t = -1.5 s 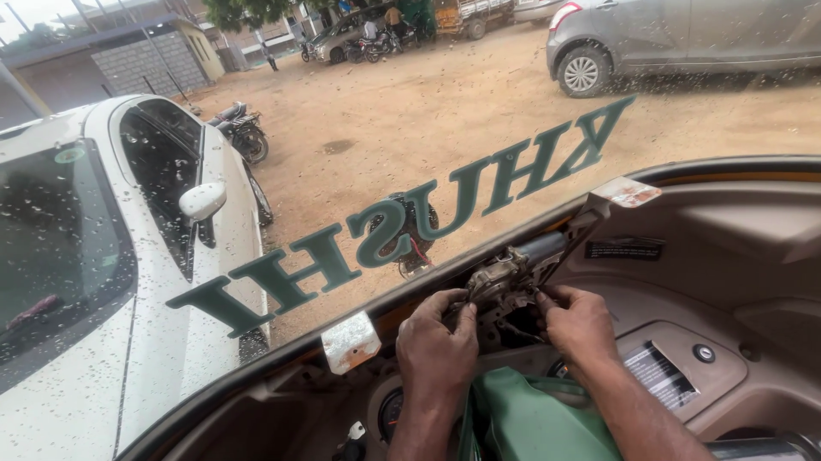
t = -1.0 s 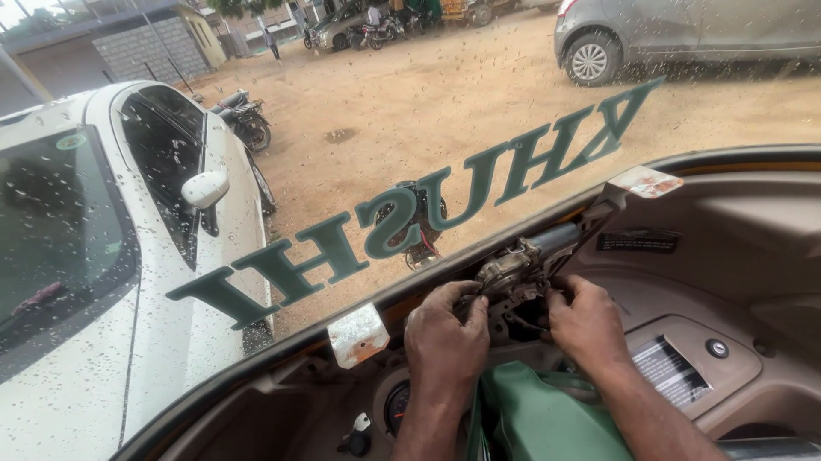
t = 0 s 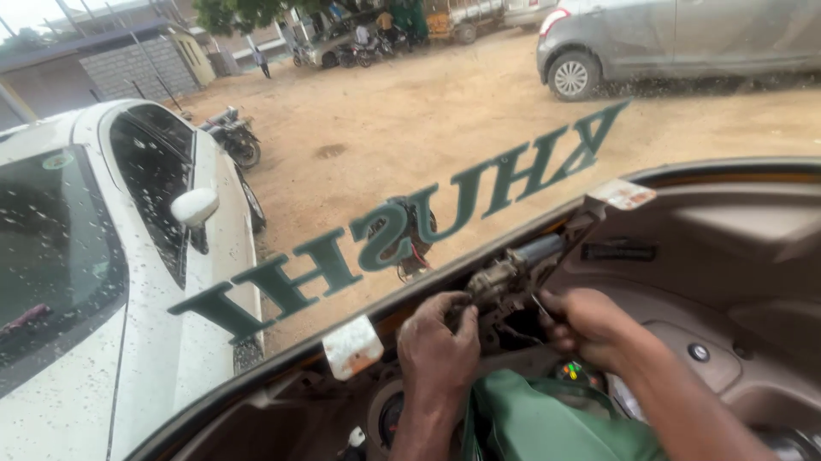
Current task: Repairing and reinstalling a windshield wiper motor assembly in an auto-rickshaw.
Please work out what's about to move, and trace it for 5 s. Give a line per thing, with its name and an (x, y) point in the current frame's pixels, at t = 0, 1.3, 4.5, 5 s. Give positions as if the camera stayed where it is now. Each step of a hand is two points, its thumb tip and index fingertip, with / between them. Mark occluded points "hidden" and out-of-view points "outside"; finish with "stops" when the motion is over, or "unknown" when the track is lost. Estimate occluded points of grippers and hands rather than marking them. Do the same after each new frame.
left hand: (472, 306)/(464, 296) (474, 308)/(467, 303) (478, 303)/(467, 289) (486, 306)/(486, 294)

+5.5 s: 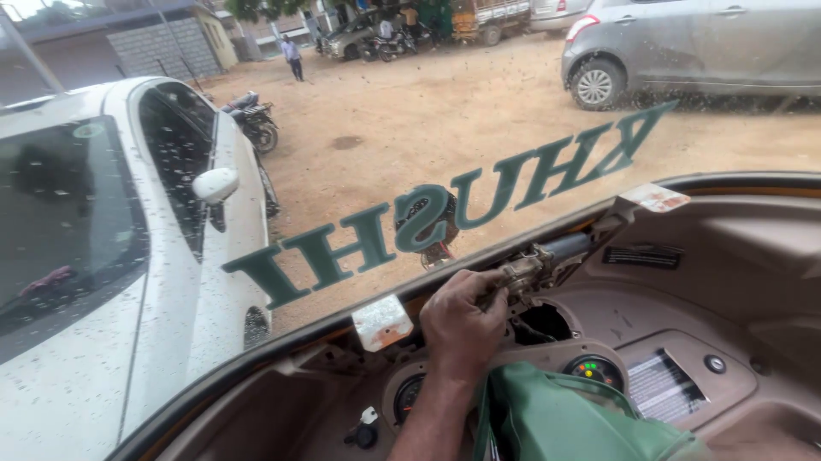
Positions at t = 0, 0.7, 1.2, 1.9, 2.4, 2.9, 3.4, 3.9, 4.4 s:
small silver combination wrench: hidden (523, 283) (514, 278) (563, 269) (542, 285) (515, 284) (544, 279) hidden hidden

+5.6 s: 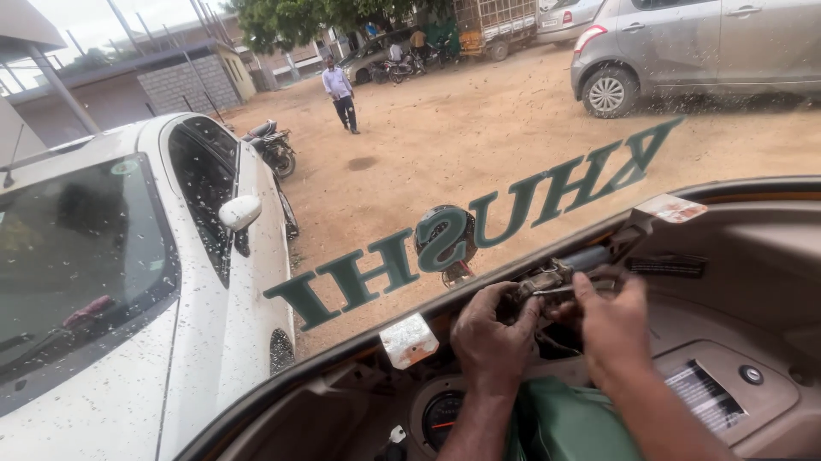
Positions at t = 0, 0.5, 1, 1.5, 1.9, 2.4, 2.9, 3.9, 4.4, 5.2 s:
small silver combination wrench: (564, 289) (525, 325) (557, 307) (552, 338) (548, 321) hidden hidden (549, 300) (557, 295) (574, 310)
left hand: (534, 301)/(511, 286) (526, 303)/(508, 291) (518, 298)/(508, 287) (512, 299)/(508, 283) (512, 297)/(508, 282) (510, 310)/(508, 292) (514, 307)/(515, 288) (512, 314)/(514, 292) (518, 315)/(522, 295) (523, 321)/(523, 299)
right hand: (579, 278)/(589, 274) (532, 343)/(518, 330) (559, 314)/(547, 308) (549, 297)/(542, 305) (547, 290)/(542, 300) (537, 298)/(547, 288) (540, 293)/(546, 297) (537, 304)/(544, 307) (533, 307)/(541, 303) (538, 319)/(542, 311)

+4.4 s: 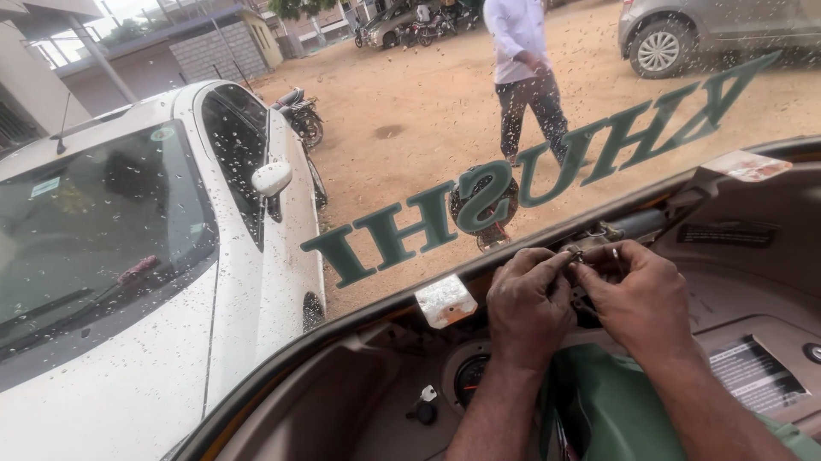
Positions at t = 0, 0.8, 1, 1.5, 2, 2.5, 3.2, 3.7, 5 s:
small silver combination wrench: (605, 255) (624, 271) (625, 268) (621, 266) (627, 263) (615, 267) (624, 267) (594, 278) hidden
left hand: (562, 274)/(566, 253) (566, 281)/(567, 257) (566, 284)/(567, 258) (568, 284)/(568, 259) (563, 277)/(566, 256) (560, 278)/(566, 252) (563, 274)/(557, 267) (563, 273)/(556, 265) (557, 276)/(555, 259)
right hand: (577, 267)/(586, 263) (583, 279)/(587, 271) (583, 273)/(584, 267) (582, 270)/(581, 263) (583, 265)/(584, 264) (581, 263)/(586, 266) (591, 254)/(578, 270) (572, 261)/(582, 257) (592, 248)/(583, 274)

